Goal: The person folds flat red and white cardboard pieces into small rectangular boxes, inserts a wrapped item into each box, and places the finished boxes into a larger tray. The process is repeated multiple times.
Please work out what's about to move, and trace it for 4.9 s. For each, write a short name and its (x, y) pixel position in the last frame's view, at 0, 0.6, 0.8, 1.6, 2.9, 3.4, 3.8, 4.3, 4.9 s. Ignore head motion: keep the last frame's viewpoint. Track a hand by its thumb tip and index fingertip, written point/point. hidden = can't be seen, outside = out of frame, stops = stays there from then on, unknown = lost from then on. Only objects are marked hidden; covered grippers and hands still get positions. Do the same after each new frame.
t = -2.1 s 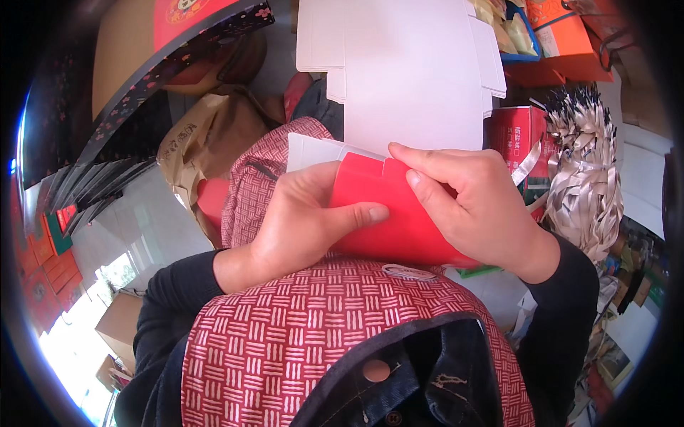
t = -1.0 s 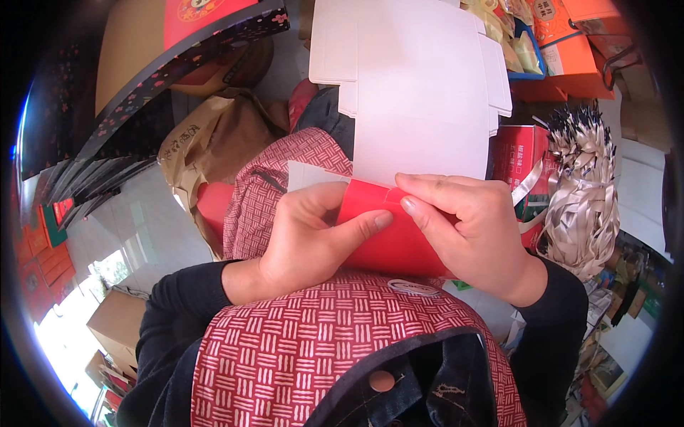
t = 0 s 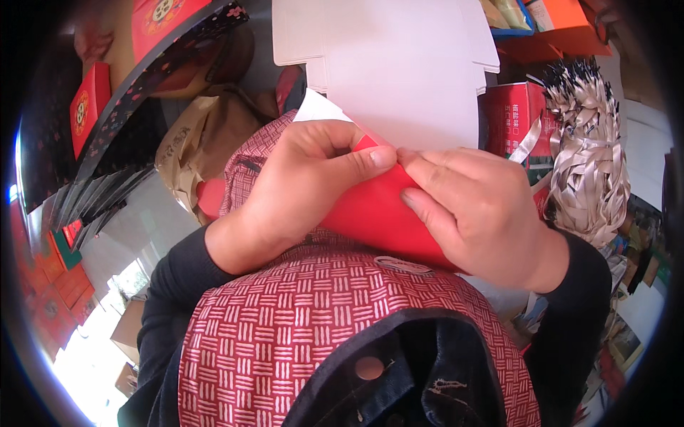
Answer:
red rectangular cardboard gift box: (383, 205) (433, 92) (419, 107) (389, 84) (383, 78) (378, 75) (411, 103) (410, 141) (415, 132)
left hand: (392, 149)/(396, 155) (499, 2)/(472, 1) (535, 54)/(513, 13) (405, 140)/(400, 99) (407, 142)/(409, 110) (406, 150)/(406, 119) (413, 205)/(421, 176) (400, 90)/(367, 3) (403, 81)/(393, 15)
right hand: (416, 204)/(406, 160) (473, 189)/(480, 129) (458, 164)/(452, 132) (445, 127)/(428, 111) (440, 154)/(440, 118) (434, 156)/(445, 127) (434, 130)/(442, 84) (422, 168)/(439, 119) (489, 117)/(504, 80)

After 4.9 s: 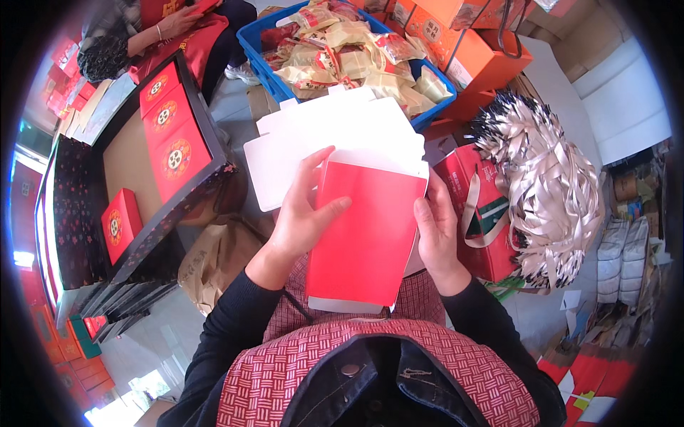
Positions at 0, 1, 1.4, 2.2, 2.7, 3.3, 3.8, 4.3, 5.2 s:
red rectangular cardboard gift box: (366, 233) (366, 238) (367, 236) (367, 234) (366, 234) (358, 237) (310, 159) (330, 165) (334, 137)
gold and red wrapped snack packet: hidden hidden hidden hidden (398, 49) (398, 49) (402, 47) (411, 41) hidden
left hand: (348, 199)/(331, 152) (341, 183)/(351, 171) (343, 187)/(326, 147) (334, 191)/(333, 170) (330, 184)/(331, 173) (331, 176)/(329, 168) (237, 115)/(243, 88) (255, 180)/(266, 164) (269, 192)/(269, 166)
right hand: (415, 202)/(426, 165) (378, 163)/(378, 160) (375, 174)/(349, 156) (400, 132)/(395, 133) (414, 170)/(410, 164) (400, 191)/(398, 184) (401, 56)/(416, 50) (422, 36)/(424, 40) (507, 131)/(530, 96)

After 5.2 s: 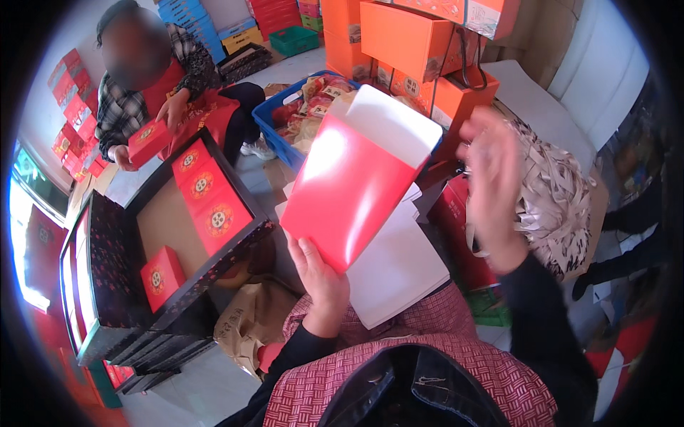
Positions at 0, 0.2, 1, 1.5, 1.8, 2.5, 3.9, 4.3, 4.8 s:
red rectangular cardboard gift box: (351, 190) (390, 202) (404, 280) (399, 277) (401, 275) (398, 273) (400, 277) (397, 278) (398, 284)
left hand: (306, 238)/(303, 219) (354, 265)/(332, 241) (362, 249)/(368, 238) (371, 245)/(376, 248) (378, 247)/(382, 242) (382, 255)/(365, 237) (376, 250)/(370, 242) (388, 261)/(374, 243) (393, 259)/(379, 240)
right hand: (461, 149)/(473, 120) (427, 211)/(456, 171) (435, 234)/(421, 219) (431, 225)/(429, 227) (399, 219)/(391, 226) (397, 234)/(380, 226) (440, 224)/(429, 223) (425, 247)/(426, 233) (433, 243)/(426, 230)

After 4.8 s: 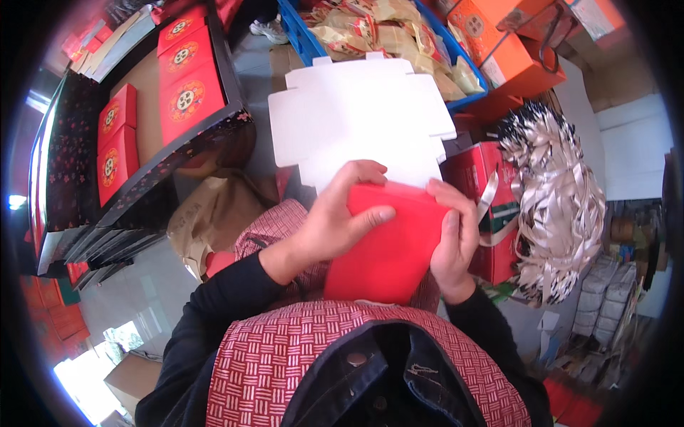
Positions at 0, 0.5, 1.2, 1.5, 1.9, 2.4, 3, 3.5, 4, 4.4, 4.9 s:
red rectangular cardboard gift box: (385, 243) (390, 227) (365, 94) (329, 79) (164, 86) (146, 112) (158, 119) (156, 129) (154, 125) (166, 134) (158, 142)
left hand: (390, 211)/(380, 178) (347, 130)/(373, 141) (297, 151)/(296, 122) (280, 146)/(271, 119) (157, 136)/(164, 120) (125, 133)/(119, 121) (172, 68)/(171, 58) (165, 76)/(167, 71) (162, 77)/(165, 70) (172, 76)/(171, 67) (162, 88)/(158, 84)
right hand: (445, 210)/(442, 191) (421, 201)/(415, 169) (384, 151)/(374, 124) (367, 124)/(360, 97) (193, 94)/(200, 52) (156, 110)/(179, 68) (159, 112)/(170, 93) (168, 163)/(173, 151) (173, 143)/(176, 138) (179, 139)/(177, 138) (203, 163)/(186, 108)

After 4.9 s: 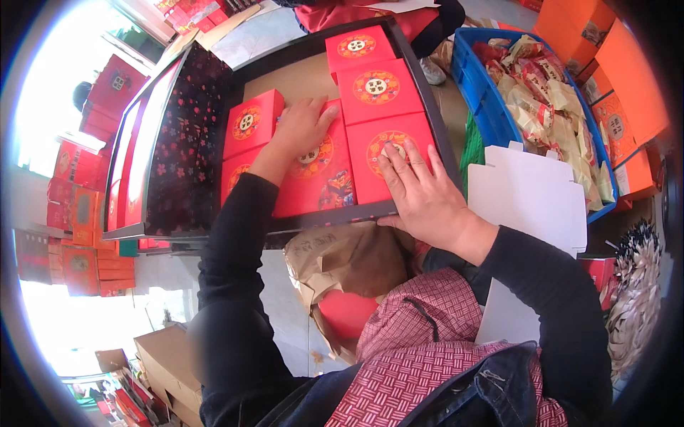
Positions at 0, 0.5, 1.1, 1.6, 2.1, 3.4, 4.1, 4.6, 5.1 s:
red rectangular cardboard gift box: (316, 165) (313, 144) stops
red and white cardboard box blank: (526, 213) (526, 213) (526, 213) (544, 264) (543, 268) (554, 255) (558, 262) (556, 263) (558, 274)
left hand: (335, 108)/(323, 98) (390, 181)/(388, 147) (489, 288)/(500, 260) (494, 349)/(508, 331) (489, 353)/(506, 328) (505, 324)/(510, 321) (503, 336)/(524, 312) (518, 321)/(528, 312) (505, 324)/(523, 327)
right hand: (386, 219)/(386, 155) (509, 416)/(496, 413) (535, 330)/(535, 316) (535, 334)/(542, 331) (536, 338)/(539, 338) (560, 389)/(565, 380) (557, 332)/(569, 330) (549, 333)/(558, 330) (540, 346)/(544, 338)

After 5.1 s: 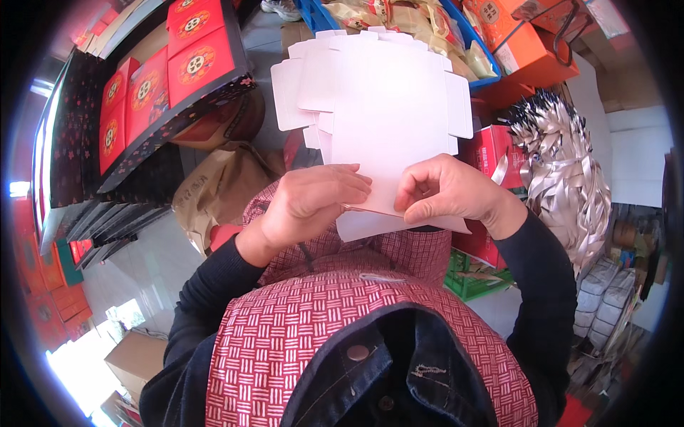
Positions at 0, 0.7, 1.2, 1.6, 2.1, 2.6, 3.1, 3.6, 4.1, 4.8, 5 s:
red and white cardboard box blank: (387, 126) (387, 117) (399, 133) (387, 209) (382, 225) (374, 245) (382, 233) (375, 221) (373, 211) (353, 216) (353, 213)
left hand: (341, 200)/(361, 198) (352, 216)/(363, 191) (344, 181)/(361, 170) (333, 240)/(347, 212) (349, 235)/(342, 208) (338, 236)/(338, 213) (359, 241)/(354, 215) (352, 222)/(355, 202) (348, 216)/(349, 207) (335, 197)/(341, 194) (324, 184)/(336, 189)
right hand: (402, 220)/(409, 212) (392, 198)/(396, 194) (466, 241)/(467, 204) (404, 133)/(413, 123) (397, 163)/(406, 155) (384, 205)/(384, 182) (372, 175)/(374, 196) (361, 188)/(350, 181) (360, 179)/(339, 167) (362, 192)/(343, 173) (372, 194)/(343, 168)

